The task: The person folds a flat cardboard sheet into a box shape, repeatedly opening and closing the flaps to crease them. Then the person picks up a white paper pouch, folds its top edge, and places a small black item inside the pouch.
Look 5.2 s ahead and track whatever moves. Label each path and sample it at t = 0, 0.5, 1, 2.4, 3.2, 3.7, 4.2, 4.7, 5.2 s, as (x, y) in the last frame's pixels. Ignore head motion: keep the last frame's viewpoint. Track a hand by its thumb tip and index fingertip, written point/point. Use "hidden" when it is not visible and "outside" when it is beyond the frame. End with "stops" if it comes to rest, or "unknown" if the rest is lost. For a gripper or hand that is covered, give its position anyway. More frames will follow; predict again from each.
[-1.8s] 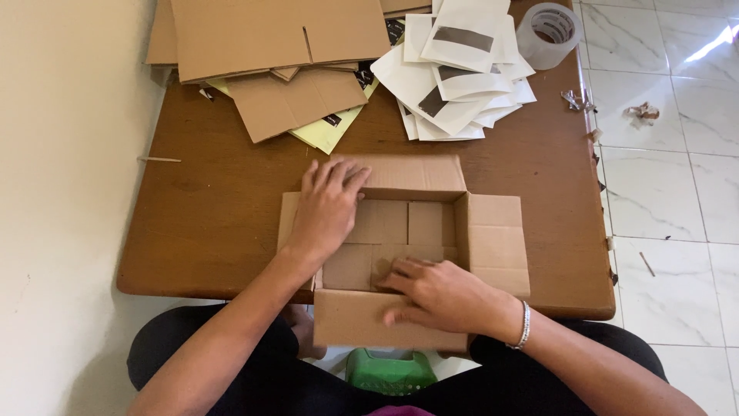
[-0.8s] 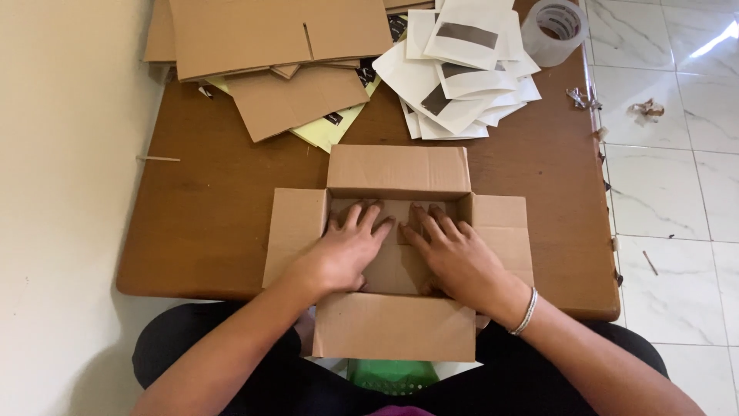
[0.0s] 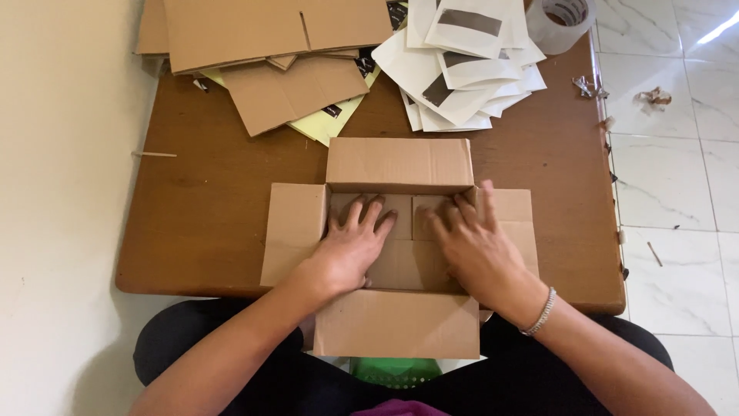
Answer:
open brown cardboard box: (400, 242) (400, 242) (400, 242) (400, 242) (403, 235) (386, 228) (240, 110) (256, 120) (294, 162)
left hand: (363, 284)/(387, 220) (360, 283)/(389, 219) (362, 280)/(388, 225) (364, 282)/(387, 226) (395, 238)/(403, 201) (325, 181)/(334, 172) (234, 168)/(195, 191) (339, 200)/(329, 169) (379, 234)/(368, 155)
right hand: (457, 274)/(426, 214) (432, 288)/(417, 211) (435, 292)/(410, 223) (439, 279)/(422, 220) (433, 235)/(434, 207) (491, 159)/(487, 151) (503, 147)/(500, 143) (484, 160)/(481, 155) (482, 165)/(480, 155)

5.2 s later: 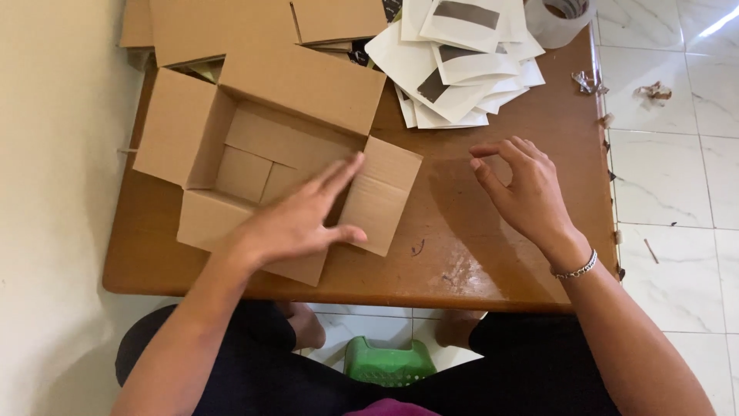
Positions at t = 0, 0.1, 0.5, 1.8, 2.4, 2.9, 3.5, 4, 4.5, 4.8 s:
open brown cardboard box: (277, 164) (276, 164) (302, 178) (364, 205) (213, 115) (186, 119) (187, 110) (196, 120) stops
white paper pouch with dark window: (466, 10) (466, 10) (466, 10) (466, 10) (466, 10) (466, 10) outside (416, 127) (412, 182) (405, 192)
left hand: (366, 238)/(356, 156) (338, 207)/(335, 148) (339, 214)/(335, 177) (374, 245)/(363, 206) (297, 174)/(276, 152) (280, 141)/(257, 108) (285, 138)/(260, 96) (392, 207)/(391, 169) (418, 249)/(408, 245) (390, 228)/(382, 261)
right hand: (473, 165)/(472, 155) (464, 168)/(464, 157) (406, 207)/(403, 184) (401, 249)/(400, 220) (501, 151)/(491, 145) (481, 64)/(492, 55) (479, 19)/(529, 5) (429, 195)/(442, 185) (405, 240)/(422, 239) (435, 226)/(435, 245)

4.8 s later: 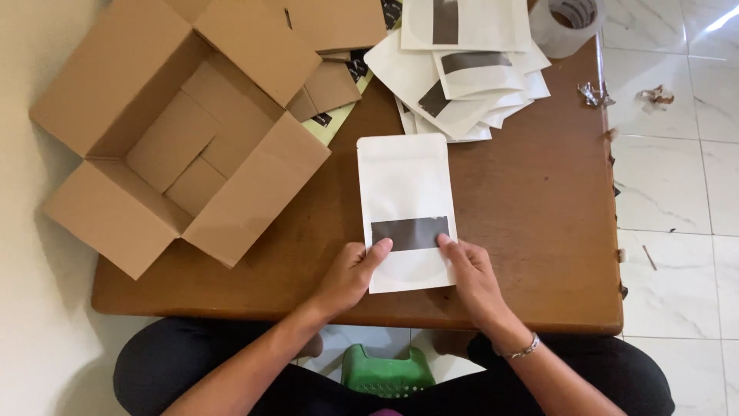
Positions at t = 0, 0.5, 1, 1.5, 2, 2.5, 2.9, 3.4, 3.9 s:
white paper pouch with dark window: (406, 213) (409, 226) (417, 236) (418, 232) (414, 224) (418, 248) (418, 278) (388, 251) (396, 232)
left hand: (391, 247)/(381, 281) (405, 252)/(383, 281) (401, 254)/(375, 289) (395, 248)/(377, 283) (403, 256)/(387, 278) (400, 248)/(388, 278) (416, 259)/(397, 277) (366, 223)/(357, 219) (371, 227)/(369, 201)
right hand: (436, 245)/(436, 264) (422, 247)/(422, 275) (439, 245)/(432, 272) (439, 241)/(434, 269) (429, 260)/(431, 273) (412, 272)/(426, 276) (426, 254)/(433, 269) (491, 224)/(469, 215) (585, 151)/(576, 149)

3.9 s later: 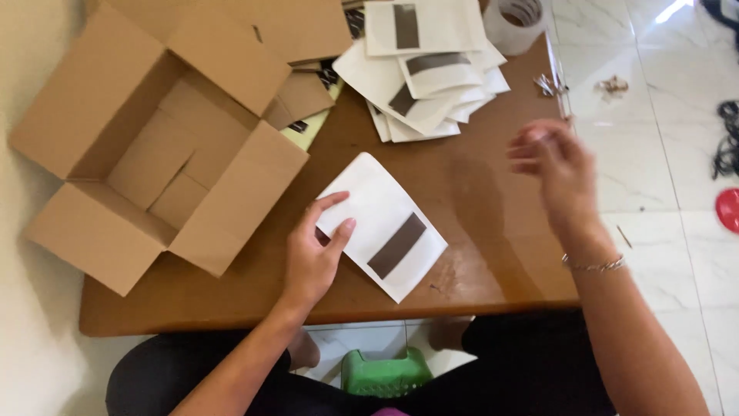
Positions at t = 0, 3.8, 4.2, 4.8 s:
white paper pouch with dark window: (376, 225) (399, 261) stops

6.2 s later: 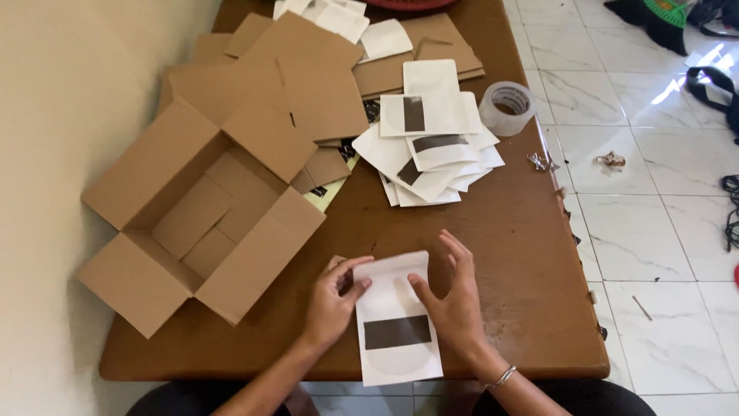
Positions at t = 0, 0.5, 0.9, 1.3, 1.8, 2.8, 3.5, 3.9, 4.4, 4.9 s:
left hand: (372, 280)/(367, 266) (393, 279)/(383, 291) (387, 276)/(380, 300) (396, 275)/(384, 298) (386, 272)/(382, 295) (385, 273)/(382, 292) (381, 275)/(383, 289) (370, 277)/(376, 295) (364, 272)/(365, 282) (361, 269)/(372, 286)
right hand: (411, 278)/(434, 241) (393, 278)/(407, 289) (396, 276)/(408, 297) (398, 275)/(407, 298) (408, 276)/(411, 299) (394, 275)/(406, 292) (404, 274)/(410, 296) (408, 275)/(411, 298) (421, 269)/(412, 289) (418, 271)/(409, 291)

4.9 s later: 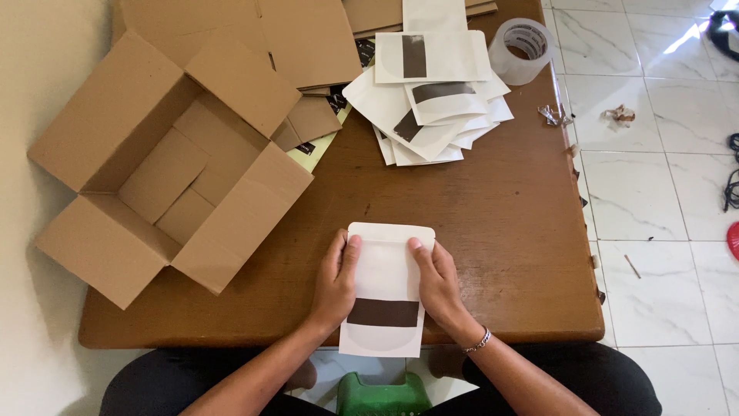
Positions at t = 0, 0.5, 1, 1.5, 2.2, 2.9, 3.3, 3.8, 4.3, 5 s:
white paper pouch with dark window: (386, 290) (385, 291) (386, 291) (385, 291) (385, 292) (409, 287) (392, 283) (388, 301) stops
left hand: (352, 238)/(365, 255) (357, 242)/(373, 232) (356, 245)/(370, 232) (357, 246)/(369, 233) (361, 246)/(372, 239) (379, 263)/(371, 235) (380, 256)/(372, 239) (384, 254)/(371, 279) (382, 253)/(374, 278) (372, 254)/(369, 282)
right hand: (414, 238)/(404, 258) (408, 242)/(404, 259) (414, 241)/(407, 260) (420, 239)/(408, 261) (423, 239)/(405, 253) (414, 255)/(400, 243) (425, 230)/(410, 238) (382, 249)/(397, 264) (386, 246)/(399, 265) (400, 249)/(404, 272)

